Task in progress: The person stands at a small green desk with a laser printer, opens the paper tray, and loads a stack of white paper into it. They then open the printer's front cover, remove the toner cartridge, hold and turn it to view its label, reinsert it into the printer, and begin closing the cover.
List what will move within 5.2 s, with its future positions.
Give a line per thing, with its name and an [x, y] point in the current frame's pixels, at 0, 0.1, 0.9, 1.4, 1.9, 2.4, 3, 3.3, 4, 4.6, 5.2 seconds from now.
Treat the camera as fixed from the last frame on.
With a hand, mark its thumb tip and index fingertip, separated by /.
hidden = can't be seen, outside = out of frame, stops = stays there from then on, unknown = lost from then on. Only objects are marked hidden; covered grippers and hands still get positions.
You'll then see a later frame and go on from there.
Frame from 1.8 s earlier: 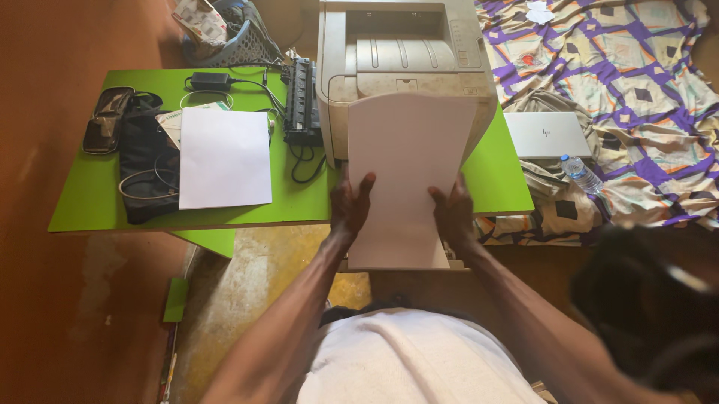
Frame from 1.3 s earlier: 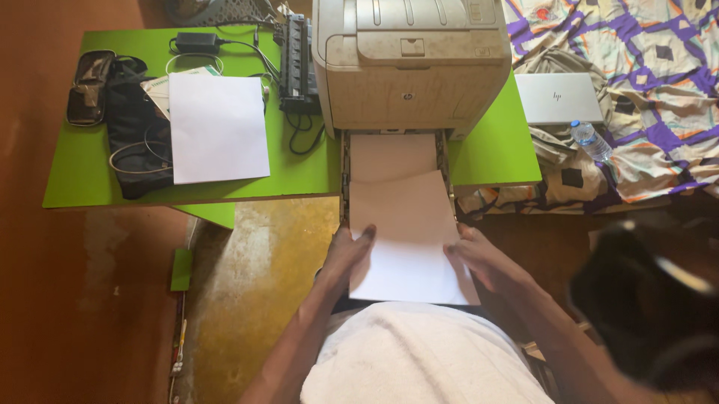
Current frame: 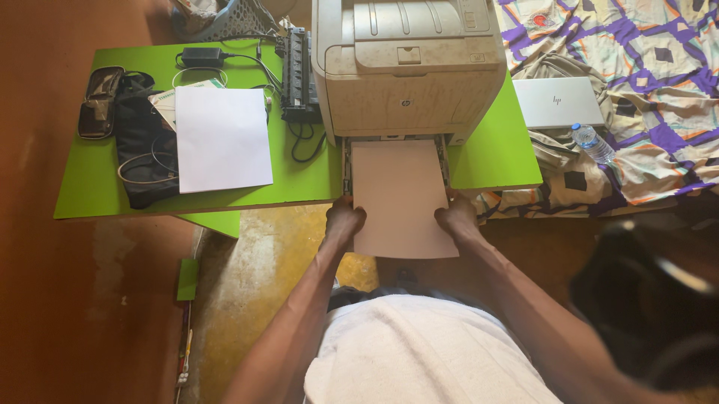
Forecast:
stack of white paper: [400, 200] [400, 199] [400, 200] [400, 202] [399, 200] [401, 180] stops
left hand: [359, 208]/[355, 199] [357, 209]/[355, 198] [360, 224]/[352, 212] [374, 257]/[354, 218] [367, 233]/[346, 218] [338, 214]/[319, 203] [209, 184]/[190, 182] [205, 178]/[179, 170] [196, 169]/[178, 169] [189, 138]/[170, 148] [190, 169]/[192, 163]
right hand: [442, 212]/[446, 193] [442, 212]/[449, 189] [460, 215]/[461, 202] [450, 233]/[450, 222] [466, 232]/[465, 213] [461, 223]/[465, 204] [290, 190]/[280, 161] [283, 181]/[284, 153] [267, 181]/[268, 160] [264, 184]/[272, 160] [274, 133]/[276, 146]

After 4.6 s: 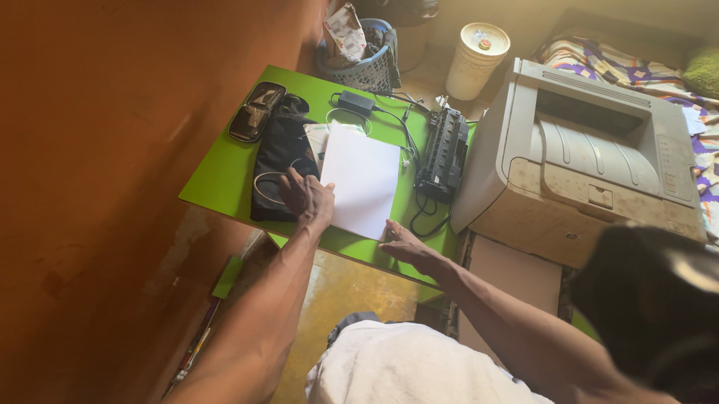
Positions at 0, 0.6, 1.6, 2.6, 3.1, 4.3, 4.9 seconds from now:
stack of white paper: [359, 182] [382, 203] [424, 214] [538, 322] [578, 356] [608, 337] [709, 375]
left hand: [334, 181]/[312, 184] [344, 224]/[340, 213] [397, 213]/[380, 198] [538, 214]/[540, 188] [601, 301]/[588, 291] [540, 303]/[541, 310] [531, 295]/[534, 292]
right hand: [379, 246]/[386, 219] [423, 211]/[409, 217] [432, 230]/[441, 221] [577, 314]/[581, 303] [622, 352]/[615, 331] [694, 375]/[685, 356] outside

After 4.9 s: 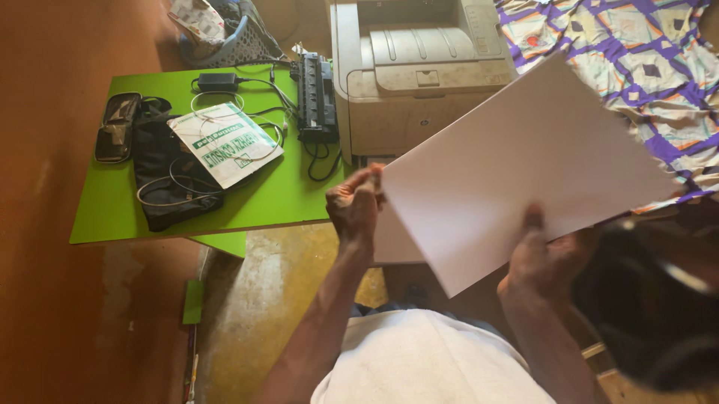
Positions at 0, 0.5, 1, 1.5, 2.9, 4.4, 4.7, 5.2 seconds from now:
stack of white paper: [517, 174] [561, 147] [466, 142] [462, 159] [435, 167] [430, 229] [425, 235] [423, 218]
left hand: [366, 171]/[375, 169] [453, 222]/[460, 225] [360, 214]/[367, 216] [295, 227]/[314, 204] [403, 176]/[388, 164] [391, 226]/[373, 221] [389, 226]/[375, 227] [384, 218]/[375, 213]
right hand: [528, 208]/[567, 192] [562, 187]/[565, 190] [477, 197]/[482, 187] [457, 195]/[458, 192] [455, 185]/[467, 187] [463, 232]/[461, 220] [461, 233]/[457, 222] [460, 221]/[464, 209]

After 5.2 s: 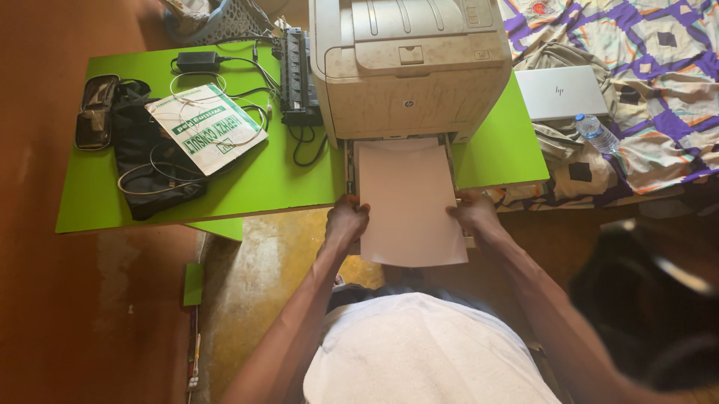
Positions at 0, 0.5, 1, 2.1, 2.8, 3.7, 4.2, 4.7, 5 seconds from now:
stack of white paper: [409, 204] [402, 199] [401, 200] [401, 199] [401, 195] [399, 185] [397, 162] [396, 150] [395, 152]
printer paper tray: [402, 200] [402, 200] [402, 200] [402, 200] [401, 196] [402, 181] [400, 161] [400, 151] [398, 154]
left hand: [367, 205]/[359, 201] [354, 212]/[352, 203] [362, 219]/[352, 207] [366, 215]/[362, 213] [340, 250]/[342, 250] [334, 214]/[335, 219] [337, 188]/[340, 194] [337, 163]/[334, 161] [340, 162]/[330, 152]
right hand: [447, 207]/[452, 195] [449, 211]/[450, 198] [448, 219]/[443, 216] [452, 221]/[451, 210] [477, 237]/[465, 240] [481, 223]/[468, 221] [472, 184]/[462, 188] [463, 156]/[460, 167] [464, 158]/[458, 162]

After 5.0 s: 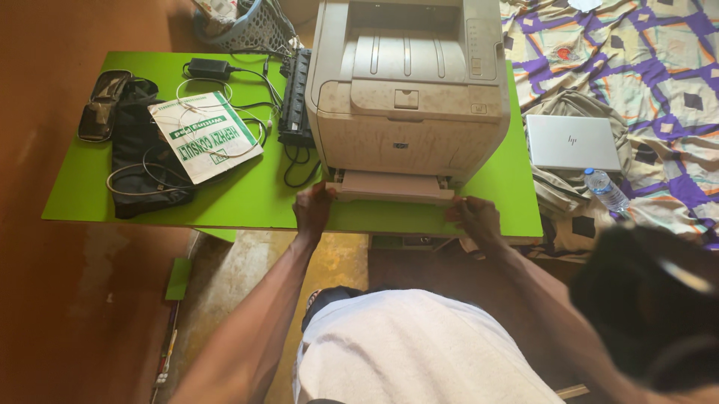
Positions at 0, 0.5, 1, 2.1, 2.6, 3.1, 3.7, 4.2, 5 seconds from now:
printer paper tray: [390, 190] [395, 180] [389, 173] [397, 184] stops
beige printer front flap with logo: [400, 146] [400, 146] [400, 146] [400, 146] [399, 150] [406, 186] [404, 184] [404, 158] [404, 146]
left hand: [334, 186]/[326, 176] [338, 174]/[325, 165] [350, 174]/[320, 140] [330, 147]/[322, 151] [362, 117]/[374, 128] [359, 176]/[361, 189] [342, 171]/[306, 169] [349, 144]/[311, 150] [343, 92]/[321, 113]
right hand: [459, 199]/[454, 202] [454, 187]/[476, 181] [442, 188]/[460, 168] [460, 171]/[494, 167] [423, 123]/[417, 132] [430, 185]/[416, 186] [466, 186]/[460, 192] [457, 162]/[465, 151] [482, 102]/[510, 121]

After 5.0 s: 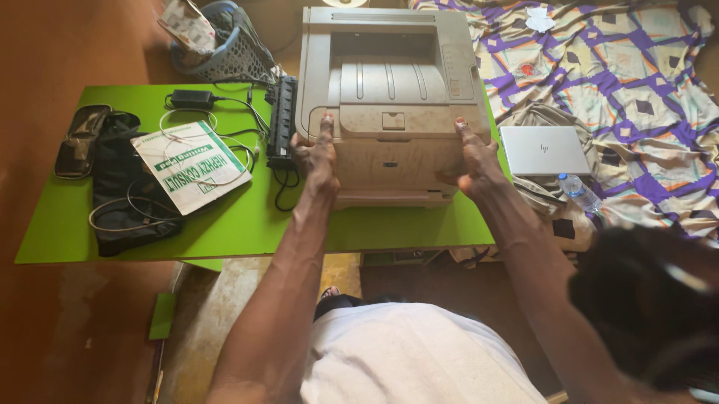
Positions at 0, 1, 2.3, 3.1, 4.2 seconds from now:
beige printer front flap with logo: [390, 165] [393, 199] hidden hidden hidden
beige printer front cover: [393, 122] [398, 177] [408, 205] stops
black toner cartridge: [282, 122] [282, 122] [282, 122] [295, 119] [239, 119]
left hand: [330, 116]/[308, 137] [328, 174]/[314, 178] [286, 197]/[300, 196] [241, 207]/[244, 202] [210, 170]/[218, 167]
right hand: [460, 122]/[485, 138] [466, 186]/[460, 184] [407, 253]/[411, 235] [303, 138]/[298, 156] [266, 147]/[266, 150]

